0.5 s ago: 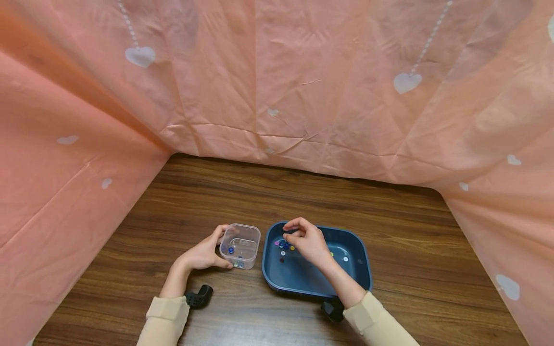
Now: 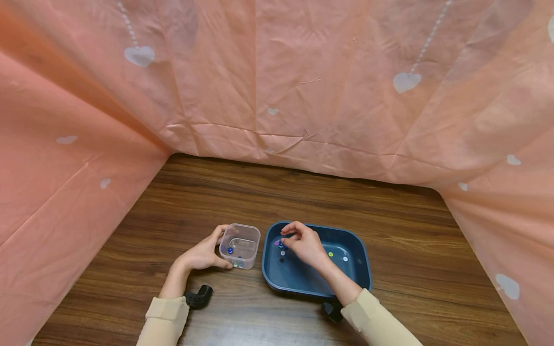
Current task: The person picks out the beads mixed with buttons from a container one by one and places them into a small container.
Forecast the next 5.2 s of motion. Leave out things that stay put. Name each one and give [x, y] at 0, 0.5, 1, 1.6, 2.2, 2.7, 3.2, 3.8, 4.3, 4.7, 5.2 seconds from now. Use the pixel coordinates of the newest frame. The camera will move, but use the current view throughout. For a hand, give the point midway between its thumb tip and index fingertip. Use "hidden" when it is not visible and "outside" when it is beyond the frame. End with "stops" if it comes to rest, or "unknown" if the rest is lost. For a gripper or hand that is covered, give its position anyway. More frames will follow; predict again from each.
blue glass bead: [281, 244] [281, 244] [281, 244] [282, 243] [283, 243] [283, 244] [283, 243] [284, 240] [287, 238] stops

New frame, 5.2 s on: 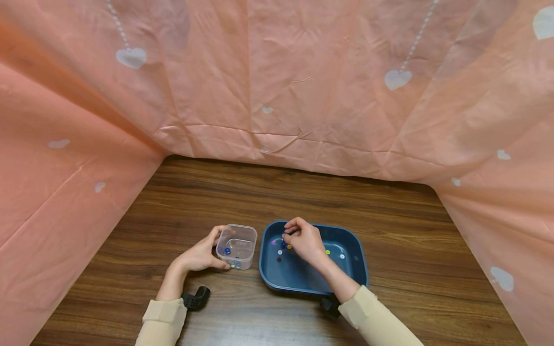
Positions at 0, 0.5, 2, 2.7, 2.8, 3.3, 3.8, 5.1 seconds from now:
blue glass bead: [285, 234] [285, 231] [281, 225] [275, 223] [270, 222] [273, 216] [276, 219] [255, 213]
right hand: [290, 232] [289, 230] [286, 224] [280, 221] [277, 221] [271, 218] [267, 218] [253, 215]

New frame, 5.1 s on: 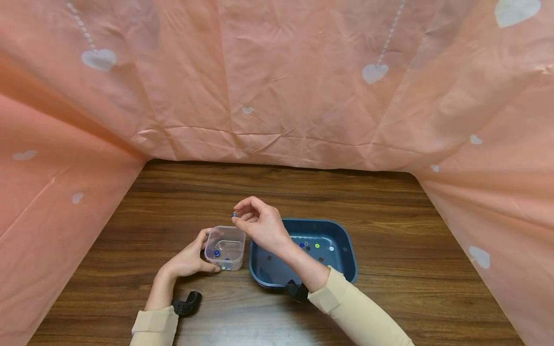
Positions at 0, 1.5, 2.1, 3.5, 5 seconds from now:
blue glass bead: [235, 215] hidden [225, 244] stops
right hand: [239, 216] [235, 216] [242, 215] [256, 215] [277, 216]

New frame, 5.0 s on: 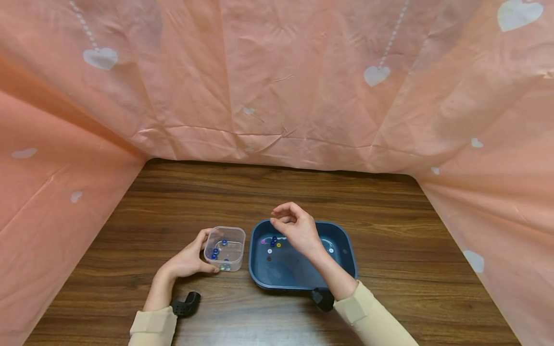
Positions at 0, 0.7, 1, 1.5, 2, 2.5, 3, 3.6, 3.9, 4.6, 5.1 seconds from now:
right hand: [277, 217] [281, 218] [280, 220] [280, 222] [281, 223] [281, 225] [280, 228] [277, 236] [277, 239] stops

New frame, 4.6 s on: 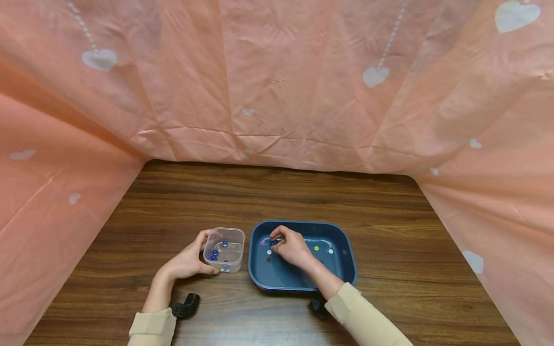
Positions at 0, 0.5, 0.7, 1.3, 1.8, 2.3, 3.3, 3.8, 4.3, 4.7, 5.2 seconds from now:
blue glass bead: [273, 243] [272, 243] [272, 244] [272, 245] [273, 245] [274, 243] [277, 230] [274, 226] [273, 224] stops
right hand: [276, 243] [276, 243] [277, 244] [277, 246] [276, 245] [277, 243] [281, 229] [278, 225] [277, 224] stops

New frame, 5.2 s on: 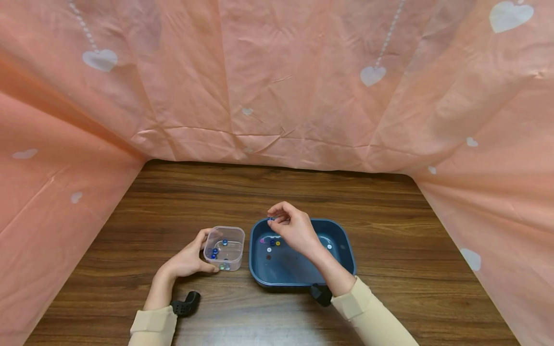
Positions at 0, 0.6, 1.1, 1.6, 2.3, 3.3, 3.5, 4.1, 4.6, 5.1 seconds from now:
blue glass bead: [270, 219] [266, 216] [256, 217] [246, 218] [236, 222] [228, 225] [227, 225] [221, 251] stops
right hand: [274, 219] [269, 216] [260, 217] [250, 218] [240, 223] [232, 225] [231, 225] [231, 225] [237, 222] [240, 220]

